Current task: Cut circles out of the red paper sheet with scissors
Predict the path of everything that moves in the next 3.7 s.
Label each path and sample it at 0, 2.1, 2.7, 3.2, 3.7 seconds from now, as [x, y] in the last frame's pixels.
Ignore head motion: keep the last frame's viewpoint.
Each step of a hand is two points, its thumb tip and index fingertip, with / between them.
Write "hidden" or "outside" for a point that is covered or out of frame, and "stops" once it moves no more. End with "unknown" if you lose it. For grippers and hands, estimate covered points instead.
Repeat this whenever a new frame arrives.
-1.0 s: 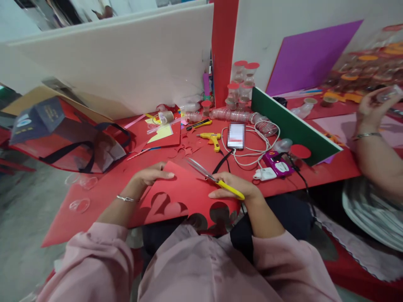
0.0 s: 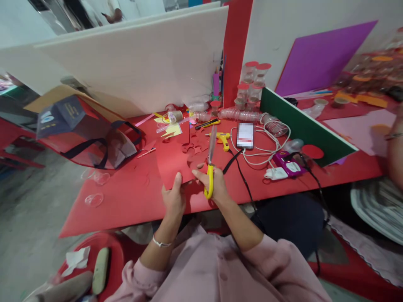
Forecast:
yellow and red handled scissors: [210, 166] [209, 196] [214, 192] [190, 177] [178, 147]
red paper sheet with circular cutouts: [173, 161] [168, 162] [123, 171] [115, 197] [138, 158]
left hand: [180, 173]/[175, 169] [183, 165]/[183, 164] [151, 171]/[138, 167] [135, 189]/[131, 187] [163, 157]/[162, 156]
right hand: [191, 170]/[198, 170] [203, 199]/[199, 209] [204, 196]/[204, 204] [192, 181]/[196, 177] [179, 151]/[185, 152]

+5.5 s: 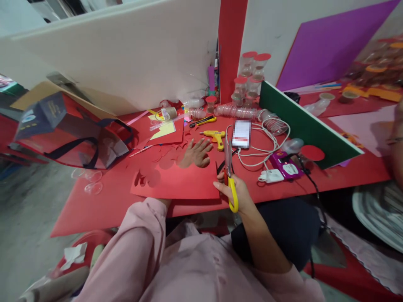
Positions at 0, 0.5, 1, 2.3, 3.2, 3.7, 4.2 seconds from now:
yellow and red handled scissors: hidden hidden [223, 185] [201, 204] stops
red paper sheet with circular cutouts: hidden hidden [171, 176] [161, 179] hidden hidden [164, 182]

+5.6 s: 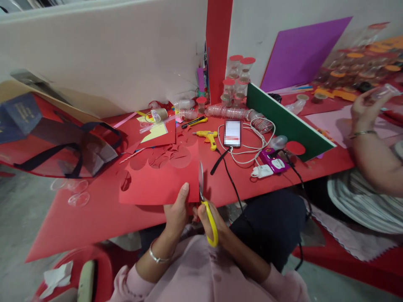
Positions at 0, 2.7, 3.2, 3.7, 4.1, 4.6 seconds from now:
left hand: [186, 183]/[182, 181] [183, 186]/[178, 186] [182, 188]/[177, 191] [182, 189]/[177, 190] [179, 190]/[172, 186] [178, 191]/[169, 182]
right hand: [197, 204]/[193, 214] [199, 207]/[188, 214] [197, 211]/[187, 218] [199, 211]/[197, 223] [198, 212]/[195, 221] [201, 214]/[193, 218]

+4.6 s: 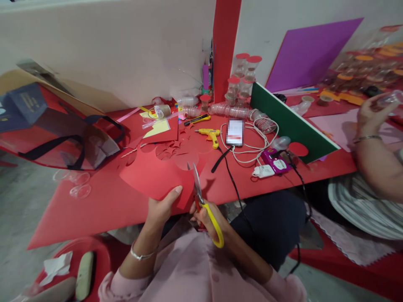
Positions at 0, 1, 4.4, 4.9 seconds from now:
yellow and red handled scissors: [203, 203] [202, 203] [185, 204] [183, 201]
red paper sheet with circular cutouts: [159, 176] [159, 175] [145, 174] [144, 170]
left hand: [180, 187]/[171, 177] [178, 187]/[169, 177] [162, 182]/[165, 185] [162, 179]/[165, 184]
right hand: [202, 210]/[193, 214] [202, 211]/[192, 216] [188, 212]/[183, 229] [186, 204]/[181, 227]

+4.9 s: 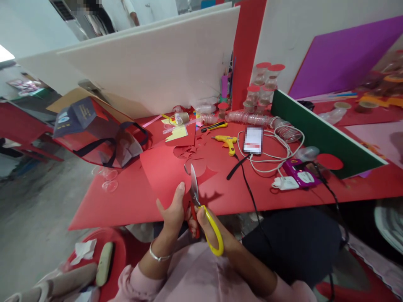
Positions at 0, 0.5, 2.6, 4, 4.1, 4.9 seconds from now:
left hand: [180, 182]/[182, 186] [183, 182]/[185, 186] [178, 183]/[174, 179] [177, 181]/[180, 182] [176, 181]/[178, 184] [176, 183]/[175, 182]
right hand: [202, 207]/[195, 230] [198, 204]/[190, 221] [197, 206]/[189, 223] [197, 209]/[189, 222] [197, 208]/[189, 223] [198, 209]/[190, 225]

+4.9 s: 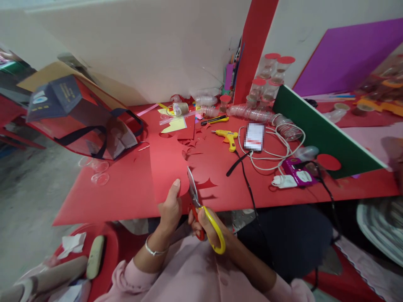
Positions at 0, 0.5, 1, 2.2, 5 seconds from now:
red paper sheet with circular cutouts: [169, 168] [170, 170] [169, 169] [161, 171] [163, 171]
left hand: [176, 179]/[174, 178] [177, 180]/[171, 175] [176, 181]/[170, 176] [167, 179]/[163, 176] [168, 182]/[164, 180]
right hand: [200, 208]/[189, 223] [199, 208]/[189, 224] [200, 209]/[190, 224] [198, 219]/[186, 229] [190, 217]/[188, 228]

